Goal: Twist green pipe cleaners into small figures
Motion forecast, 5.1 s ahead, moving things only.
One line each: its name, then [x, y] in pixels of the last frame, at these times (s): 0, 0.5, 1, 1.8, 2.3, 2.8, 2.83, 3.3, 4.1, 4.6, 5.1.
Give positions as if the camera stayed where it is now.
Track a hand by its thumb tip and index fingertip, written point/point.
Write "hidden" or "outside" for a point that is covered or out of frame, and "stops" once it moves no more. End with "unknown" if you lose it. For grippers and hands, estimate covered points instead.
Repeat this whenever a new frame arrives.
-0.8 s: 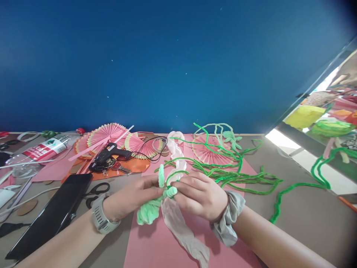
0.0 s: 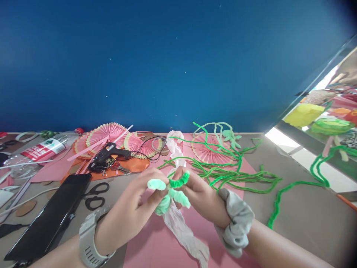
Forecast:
light green pipe cleaner figure: [167, 195] [161, 188] [167, 200] [163, 185] [162, 186] [169, 194] [170, 195] [173, 197] [168, 207] [166, 199] [173, 208]
left hand: [165, 188]/[165, 197] [159, 183]/[160, 187] [169, 195]/[170, 200] [162, 180]/[160, 187] [160, 180]/[159, 187] [166, 190]/[167, 198] [167, 191]/[167, 200] [171, 192]/[174, 192] [178, 203]/[175, 180] [159, 185]/[166, 172] [165, 186]/[176, 183]
right hand: [174, 182]/[177, 187] [180, 186]/[172, 190] [176, 186]/[173, 189] [173, 182]/[171, 184] [175, 180]/[175, 187] [173, 180]/[176, 188] [173, 179]/[177, 187] [176, 182]/[177, 187] [179, 193]/[183, 196] [172, 189]/[175, 197] [180, 188]/[176, 191]

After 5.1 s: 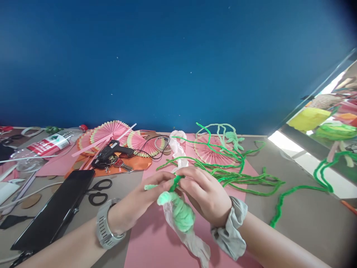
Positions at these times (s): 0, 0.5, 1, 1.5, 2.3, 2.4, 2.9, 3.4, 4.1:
light green pipe cleaner figure: [176, 205] [172, 205] [168, 192] [168, 195] [174, 206] [173, 202] [169, 193] [171, 191] [163, 206]
left hand: [169, 184]/[180, 182] [172, 192]/[179, 195] [165, 185]/[176, 177] [166, 186]/[175, 193] [172, 193]/[182, 200] [170, 192]/[177, 197] [166, 185]/[173, 187] [164, 182]/[173, 184] [169, 189]/[181, 188]
right hand: [184, 186]/[179, 189] [189, 184]/[183, 187] [182, 188]/[175, 188] [184, 186]/[177, 193] [184, 183]/[179, 185] [187, 184]/[176, 179] [185, 185]/[174, 180] [178, 186]/[181, 193] [181, 189]/[180, 190]

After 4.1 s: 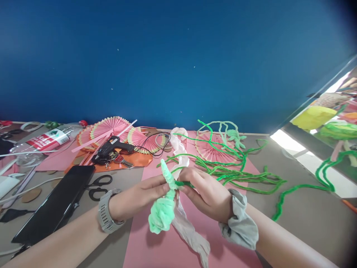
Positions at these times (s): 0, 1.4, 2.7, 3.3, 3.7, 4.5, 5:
light green pipe cleaner figure: [164, 203] [167, 203] [162, 169] [163, 165] [162, 164] [156, 162] [167, 165]
left hand: [170, 185]/[182, 185] [181, 200]/[175, 198] [168, 174]/[170, 173] [167, 171]/[170, 167] [169, 174]/[169, 185] [162, 172]/[164, 163] [171, 176]/[178, 173]
right hand: [182, 186]/[181, 187] [174, 186]/[178, 194] [173, 179]/[171, 180] [174, 171]/[176, 174] [175, 176]/[175, 180] [170, 184]/[161, 174] [173, 173]/[164, 173]

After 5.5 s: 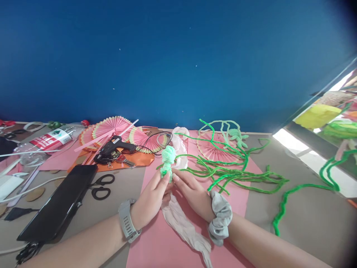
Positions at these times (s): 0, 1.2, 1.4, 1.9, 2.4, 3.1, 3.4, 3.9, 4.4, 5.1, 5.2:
light green pipe cleaner figure: [168, 161] [194, 123] [186, 124] [184, 122] [183, 124] [183, 124] [182, 135] [184, 131] [176, 162] [175, 160] [176, 153]
left hand: [170, 173]/[175, 168] [168, 174]/[171, 179] [169, 174]/[172, 178] [170, 175]/[172, 179] [170, 176]/[172, 174] [171, 178]/[169, 175] [167, 179]/[168, 176] [154, 167]/[153, 157] [164, 172]/[161, 160] [171, 176]/[169, 160] [171, 175]/[166, 157]
right hand: [174, 176]/[167, 169] [192, 127]/[192, 127] [188, 126]/[187, 124] [186, 124]/[187, 121] [186, 188]/[182, 192] unknown

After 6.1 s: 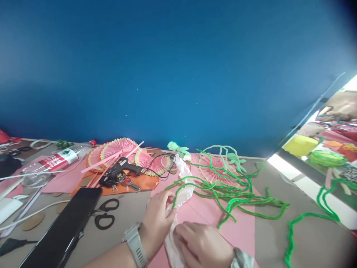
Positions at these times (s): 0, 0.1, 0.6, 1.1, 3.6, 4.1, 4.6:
white tissue strip: [172, 217] [180, 216] [191, 217] hidden hidden [215, 194] [185, 176]
left hand: [176, 207]/[177, 199] [180, 210]/[182, 204] [188, 221]/[190, 211] [172, 193]/[171, 187] unknown
right hand: [181, 240]/[177, 242] [183, 243]/[177, 239] [194, 218]/[191, 207] unknown

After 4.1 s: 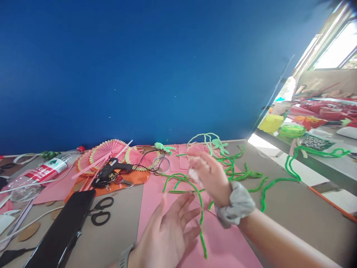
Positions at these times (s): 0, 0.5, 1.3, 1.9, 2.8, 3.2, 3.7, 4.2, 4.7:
white tissue strip: [194, 175] [169, 165] [133, 151] stops
bright green pipe cleaner: [200, 155] [200, 155] [200, 155] [203, 148] [172, 174] [170, 176] [168, 185] [167, 180] [164, 208]
left hand: [165, 193]/[193, 193] [177, 204]/[181, 215] [182, 205]/[187, 216] [183, 208]/[188, 217] [157, 183]/[166, 177] [159, 182]/[169, 174] [161, 184]/[162, 193] [165, 185]/[168, 191] [160, 192]/[168, 185]

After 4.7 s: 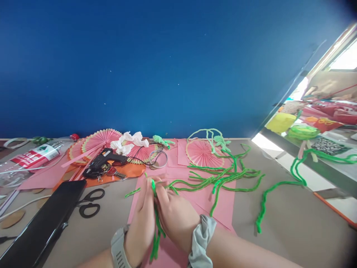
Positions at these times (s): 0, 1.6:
bright green pipe cleaner: [156, 208] [169, 202]
right hand: [161, 201]/[154, 194] [174, 172]/[171, 186]

